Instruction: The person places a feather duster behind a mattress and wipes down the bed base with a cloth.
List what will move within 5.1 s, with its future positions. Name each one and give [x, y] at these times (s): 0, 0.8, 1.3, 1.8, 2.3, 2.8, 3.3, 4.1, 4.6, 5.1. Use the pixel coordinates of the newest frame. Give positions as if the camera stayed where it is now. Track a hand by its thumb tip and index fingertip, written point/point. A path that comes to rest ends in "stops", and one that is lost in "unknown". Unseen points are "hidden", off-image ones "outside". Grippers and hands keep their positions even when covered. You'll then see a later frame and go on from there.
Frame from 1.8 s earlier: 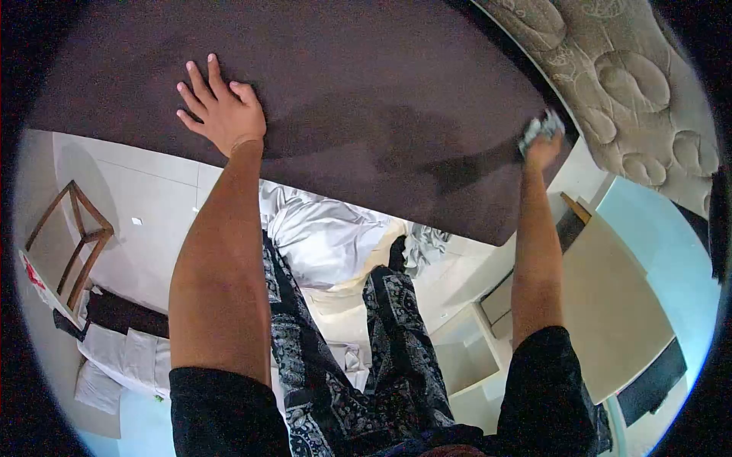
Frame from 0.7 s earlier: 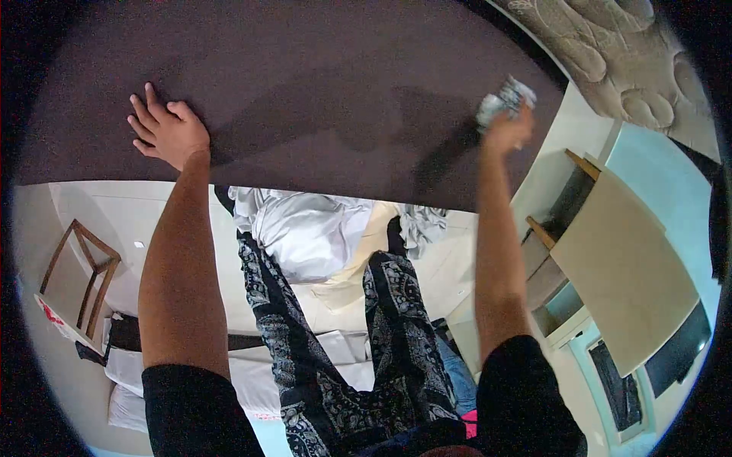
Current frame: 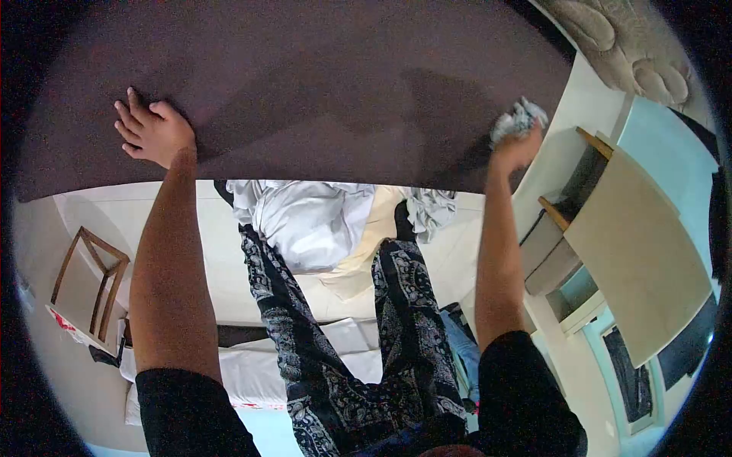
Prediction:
striped white cleaning cloth: [518, 121] [408, 21] [445, 38] [477, 128] [334, 102] [531, 106] [366, 91] [304, 25] [551, 88] [550, 90]
right hand: [514, 130]/[532, 118] outside [435, 46]/[450, 25] [470, 140]/[486, 123] [319, 122]/[316, 91] [528, 114]/[530, 101] [386, 105]/[368, 87] outside [547, 82]/[562, 88] [548, 84]/[560, 88]

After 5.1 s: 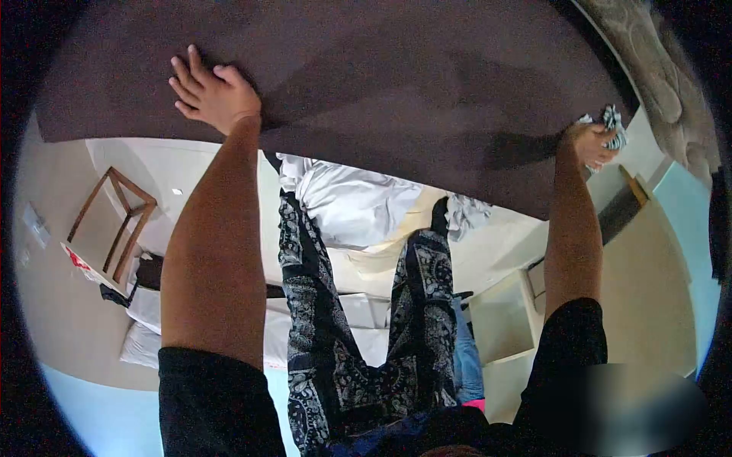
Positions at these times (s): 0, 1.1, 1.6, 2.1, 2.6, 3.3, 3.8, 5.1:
striped white cleaning cloth: [605, 131] [508, 139] [404, 13] [365, 48] [351, 147] [359, 131] [461, 72] [464, 63]
left hand: [219, 64]/[193, 45] [219, 68]/[191, 48] [221, 64]/[194, 46] [219, 65]/[193, 47] [218, 67]/[191, 49] [220, 66]/[193, 49] [220, 66]/[194, 47] [317, 298]/[297, 281]
right hand: [604, 126]/[614, 132] [502, 150]/[513, 140] [398, 29]/[392, 19] [369, 78]/[360, 63] [361, 159]/[350, 143] [361, 150]/[350, 128] [478, 66]/[493, 51] [473, 67]/[491, 50]

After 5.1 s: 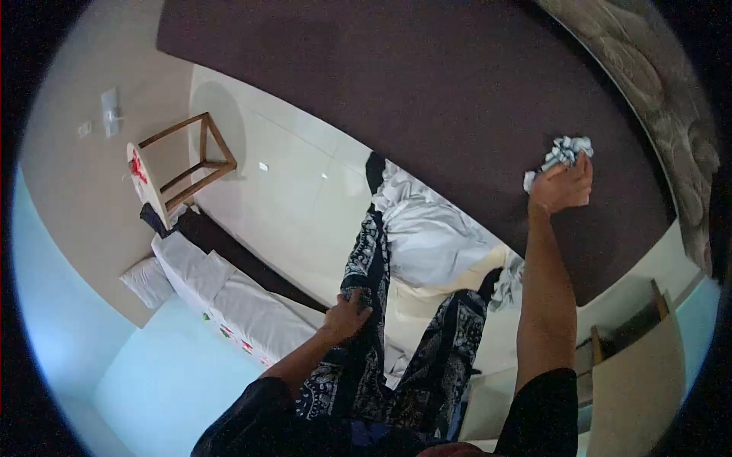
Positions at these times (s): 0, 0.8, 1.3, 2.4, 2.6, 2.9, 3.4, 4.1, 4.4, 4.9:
striped white cleaning cloth: [562, 157] [562, 163] [579, 148] [304, 147] [320, 24] [294, 92] outside [320, 11] stops
left hand: [371, 308]/[356, 288] [175, 401]/[252, 383] [339, 269]/[332, 250] [344, 327]/[322, 286] [343, 325]/[322, 287] [344, 323]/[325, 287] [313, 304]/[297, 267] [303, 296]/[296, 265] [290, 276]/[283, 245] [227, 202]/[220, 190]
right hand: [566, 161]/[581, 152] [573, 160]/[587, 155] [593, 146]/[603, 150] [317, 140]/[291, 134] [337, 32]/[318, 10] [307, 102]/[285, 92] outside [333, 19]/outside [329, 20]/outside [336, 23]/outside

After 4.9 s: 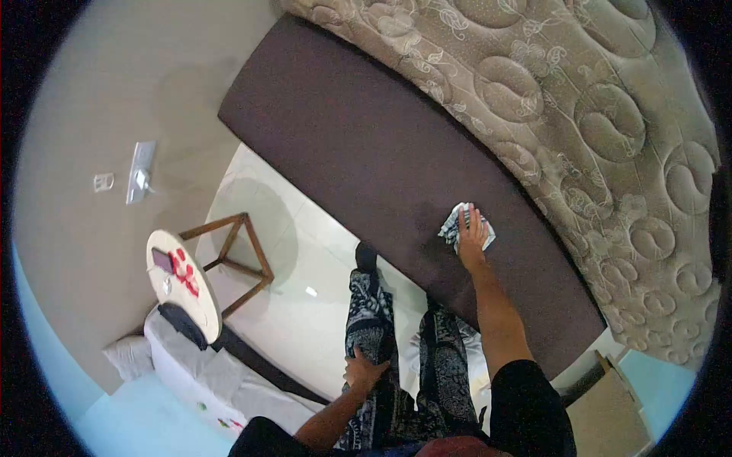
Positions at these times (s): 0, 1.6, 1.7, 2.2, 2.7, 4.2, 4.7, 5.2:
striped white cleaning cloth: [465, 227] [312, 227] [302, 213] [294, 173] [341, 70] [356, 83] [358, 84] [247, 182]
left hand: [390, 363]/[354, 345] [345, 336]/[334, 324] [345, 336]/[334, 325] [341, 328]/[332, 322] [337, 320]/[327, 314] [304, 202]/[301, 209] [290, 166]/[281, 180] [293, 167]/[284, 182]
right hand: [468, 238]/[463, 208] [309, 218]/[298, 218] [309, 213]/[293, 210] [300, 175]/[289, 168] [334, 69]/[335, 57] [357, 101]/[347, 75] [359, 89]/[357, 69] [248, 175]/[241, 177]

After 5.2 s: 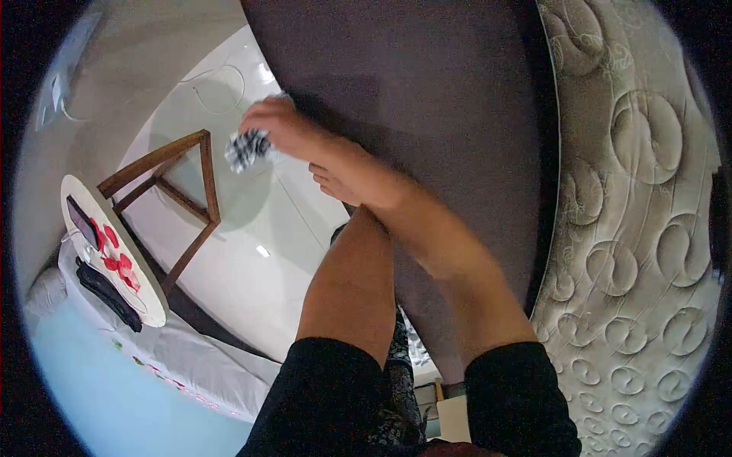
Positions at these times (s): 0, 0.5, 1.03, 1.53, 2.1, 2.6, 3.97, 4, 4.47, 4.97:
striped white cleaning cloth: [254, 142] [357, 32] outside outside [291, 27] outside [493, 120] [482, 132] [447, 213] [412, 281]
right hand: [259, 128]/[244, 127] [346, 44]/[343, 24] outside outside [263, 31]/[261, 20] outside [486, 113]/[482, 95] [475, 143]/[472, 125] [383, 309]/[371, 299] unknown

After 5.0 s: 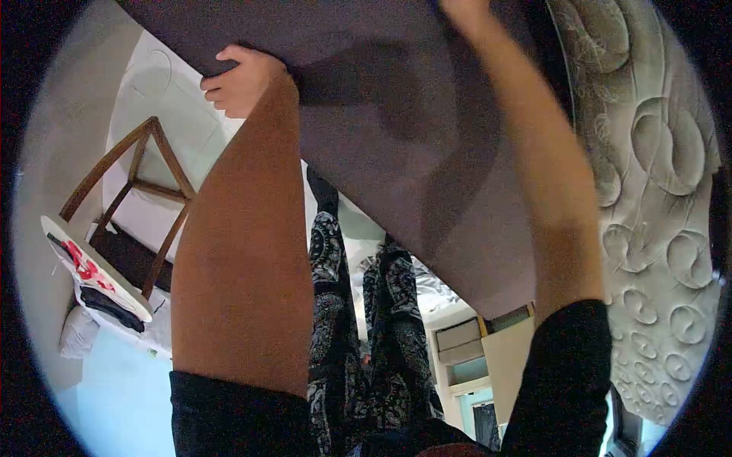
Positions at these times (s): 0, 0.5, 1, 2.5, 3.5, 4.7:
striped white cleaning cloth: [378, 200] [372, 269] [494, 79] [472, 112] [478, 114] [480, 81]

